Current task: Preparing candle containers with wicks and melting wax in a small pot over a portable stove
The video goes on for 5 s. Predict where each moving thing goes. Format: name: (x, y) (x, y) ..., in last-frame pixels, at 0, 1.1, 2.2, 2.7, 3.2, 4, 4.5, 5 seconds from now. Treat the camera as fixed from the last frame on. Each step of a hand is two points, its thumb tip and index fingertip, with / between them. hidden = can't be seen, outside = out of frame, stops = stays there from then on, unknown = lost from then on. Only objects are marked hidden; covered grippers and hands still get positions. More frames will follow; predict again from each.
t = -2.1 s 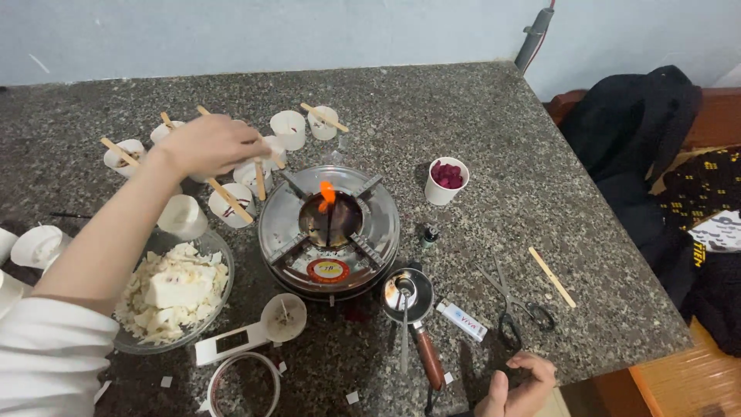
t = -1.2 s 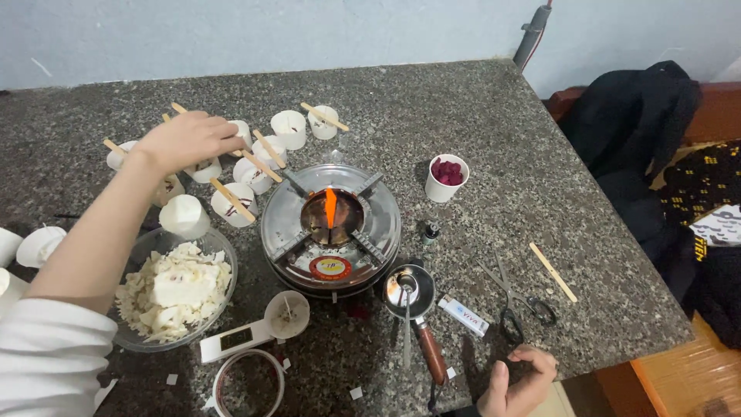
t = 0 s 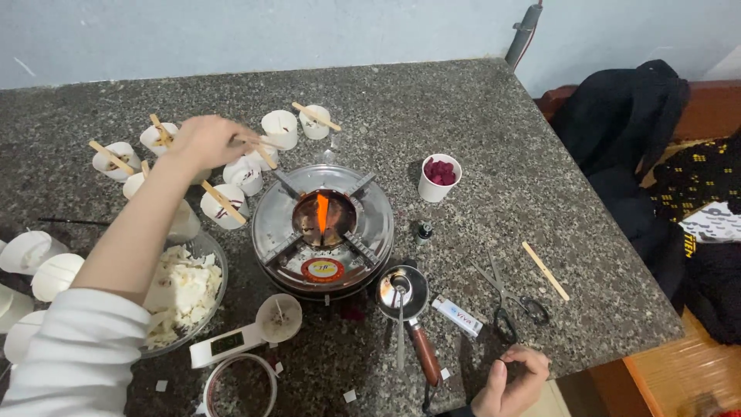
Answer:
small steel pot with wooden handle: (403, 295) (403, 295) (403, 295) (403, 295) (403, 295) (400, 293) (408, 244) (317, 218)
metal spoon: (401, 316) (401, 316) (401, 316) (401, 316) (401, 316) (401, 316) (421, 266) (319, 236)
bunch of wooden sticks: (263, 154) (126, 358) hidden (490, 408) (526, 242) (542, 275) stops
left hand: (247, 144)/(259, 135) (111, 369)/(120, 342) unknown

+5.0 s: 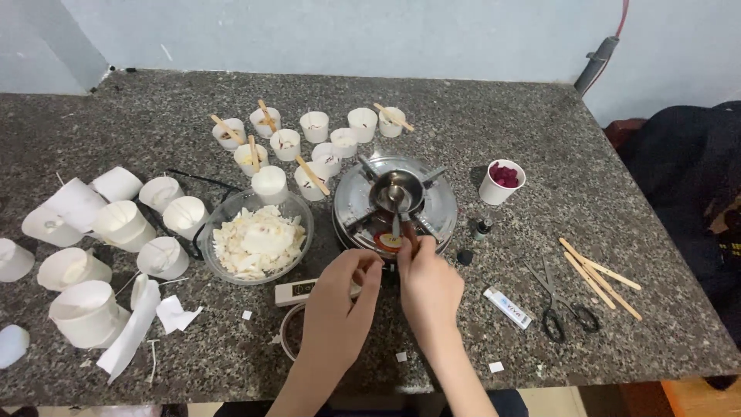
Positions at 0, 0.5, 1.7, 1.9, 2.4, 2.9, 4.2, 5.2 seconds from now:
metal spoon: (396, 211) (394, 216) (385, 238) (369, 264) (293, 267) (279, 259) (264, 263) (397, 195)
spoonful of white wax flakes: hidden hidden hidden hidden hidden hidden (242, 268) (378, 195)
left hand: (378, 265)/(385, 268) (394, 231)/(390, 255) (376, 284)/(382, 306) (372, 314)/(374, 340) (215, 253)/(203, 242) (232, 261)/(234, 268) (227, 274)/(232, 269) (362, 191)/(362, 189)
right hand: (406, 243)/(417, 254) (400, 245)/(415, 257) (411, 284)/(416, 272) (373, 286)/(357, 292) (315, 266)/(315, 271) (290, 248)/(299, 274) (276, 253)/(284, 257) (413, 196)/(407, 208)

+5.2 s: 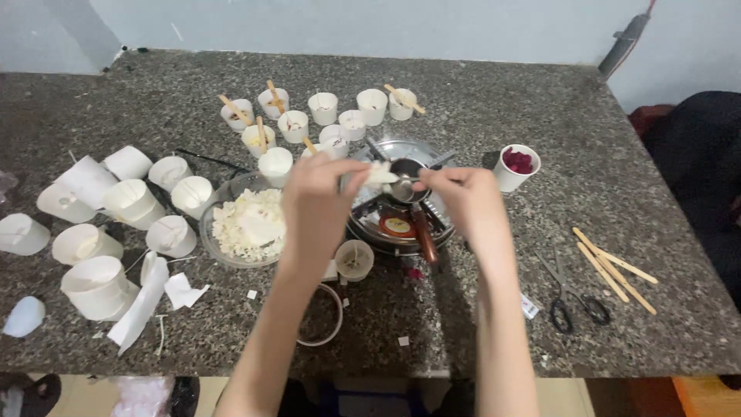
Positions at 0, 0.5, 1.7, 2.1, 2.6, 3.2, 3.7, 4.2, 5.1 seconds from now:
small steel pot with wooden handle: (405, 184) (405, 184) (405, 184) (405, 184) (405, 184) (405, 184) (411, 180) (407, 162) (409, 171)
metal spoon: (402, 178) (426, 185) (432, 191) (433, 189) (437, 183) (438, 185) (436, 185) (436, 174) (432, 175)
spoonful of white wax flakes: (380, 176) (411, 184) (411, 190) (411, 190) (411, 190) (411, 190) (411, 186) (405, 167) (404, 180)
left hand: (365, 174)/(365, 171) (405, 226)/(401, 243) (406, 243)/(407, 225) (409, 240)/(398, 249) (411, 174)/(396, 182) (455, 259)/(406, 230) (411, 231)/(391, 226) (398, 208)/(380, 213) (391, 209)/(381, 223)
right hand: (417, 179)/(411, 192) (439, 186)/(437, 196) (452, 194)/(451, 200) (455, 193)/(453, 200) (462, 192)/(462, 199) (464, 193)/(464, 200) (459, 192)/(458, 198) (461, 184)/(456, 189) (451, 174)/(444, 170)

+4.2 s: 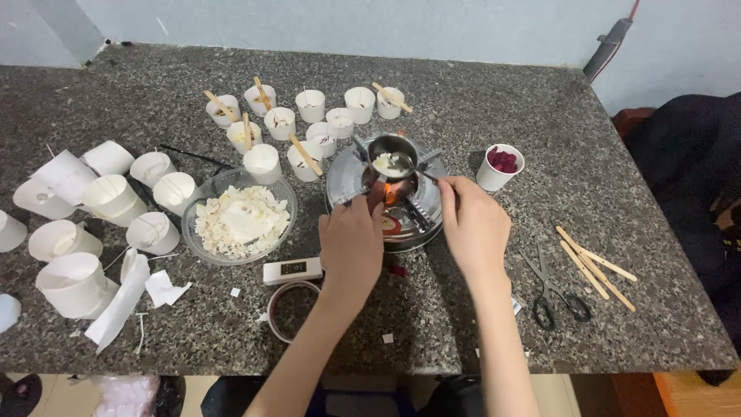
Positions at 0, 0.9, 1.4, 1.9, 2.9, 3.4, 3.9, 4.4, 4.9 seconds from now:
metal spoon: (419, 171) (415, 172) (407, 168) (405, 176) (413, 163) (409, 167) (395, 164) (407, 170) (419, 162)
spoonful of white wax flakes: (387, 163) (386, 176) (386, 171) (383, 175) (384, 168) (385, 175) (385, 179) (376, 173) (384, 174)
right hand: (443, 181)/(440, 187) (433, 171)/(427, 167) (429, 169)/(423, 170) (425, 174)/(421, 181) (438, 147)/(425, 159) (432, 157)/(418, 165) (412, 162)/(407, 165) (434, 150)/(418, 165) (455, 144)/(437, 155)

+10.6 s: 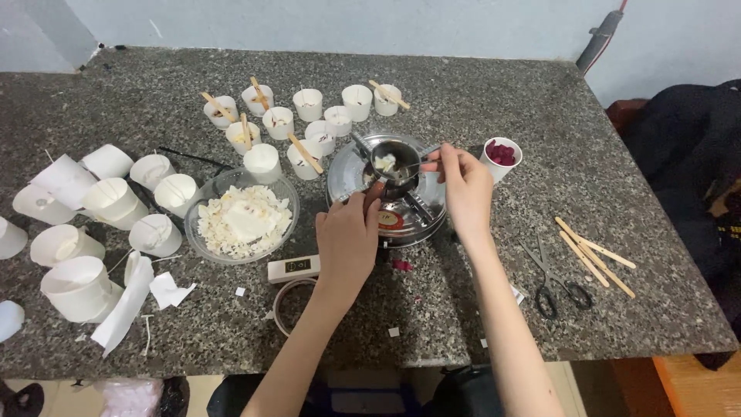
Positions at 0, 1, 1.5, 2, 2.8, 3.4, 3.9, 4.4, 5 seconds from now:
metal spoon: (417, 164) (409, 160) (406, 165) (403, 170) stops
right hand: (446, 144)/(429, 157) (432, 152)/(416, 158) (429, 158)/(414, 164) (425, 162)/(413, 169) (426, 163)/(414, 171) (433, 163)/(419, 170) (433, 163)/(420, 170) (426, 168)/(413, 174) (428, 168)/(418, 175)

